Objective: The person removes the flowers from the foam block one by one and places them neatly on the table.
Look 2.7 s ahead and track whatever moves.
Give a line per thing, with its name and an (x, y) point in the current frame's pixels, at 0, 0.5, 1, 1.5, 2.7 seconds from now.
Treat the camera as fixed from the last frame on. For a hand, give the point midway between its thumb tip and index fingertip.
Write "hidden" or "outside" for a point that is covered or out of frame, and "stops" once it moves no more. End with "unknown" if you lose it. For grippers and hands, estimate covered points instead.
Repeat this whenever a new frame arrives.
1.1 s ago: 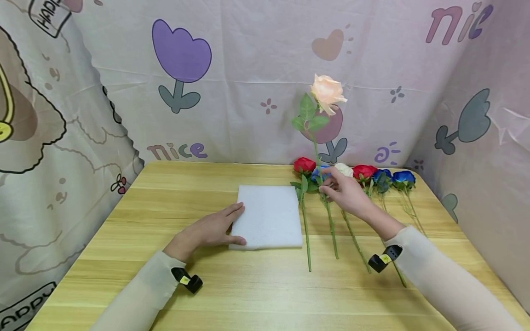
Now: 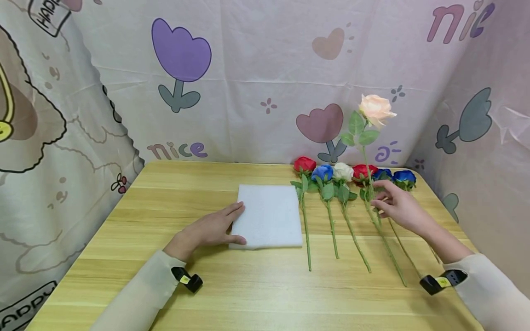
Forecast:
peach artificial rose: (364, 154) (394, 166) (417, 179) (429, 188) (425, 206)
right hand: (369, 195) (397, 204) (425, 217) (443, 226) (442, 241)

